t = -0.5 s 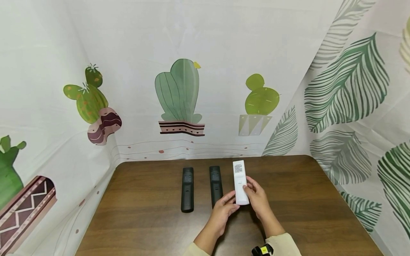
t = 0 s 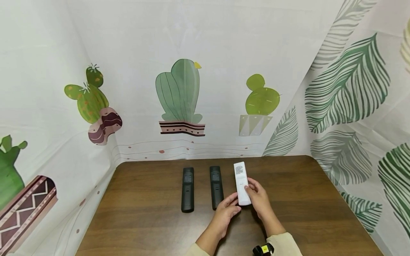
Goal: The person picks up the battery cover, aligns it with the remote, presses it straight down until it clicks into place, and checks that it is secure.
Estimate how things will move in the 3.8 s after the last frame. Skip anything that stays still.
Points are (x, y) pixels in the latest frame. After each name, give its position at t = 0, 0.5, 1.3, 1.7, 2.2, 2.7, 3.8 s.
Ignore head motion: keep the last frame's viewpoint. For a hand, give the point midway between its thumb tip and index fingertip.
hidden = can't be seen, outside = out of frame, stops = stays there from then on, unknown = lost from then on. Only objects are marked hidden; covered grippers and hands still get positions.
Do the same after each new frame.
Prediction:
left hand: (241, 202) (243, 203) (244, 204) (247, 206) stops

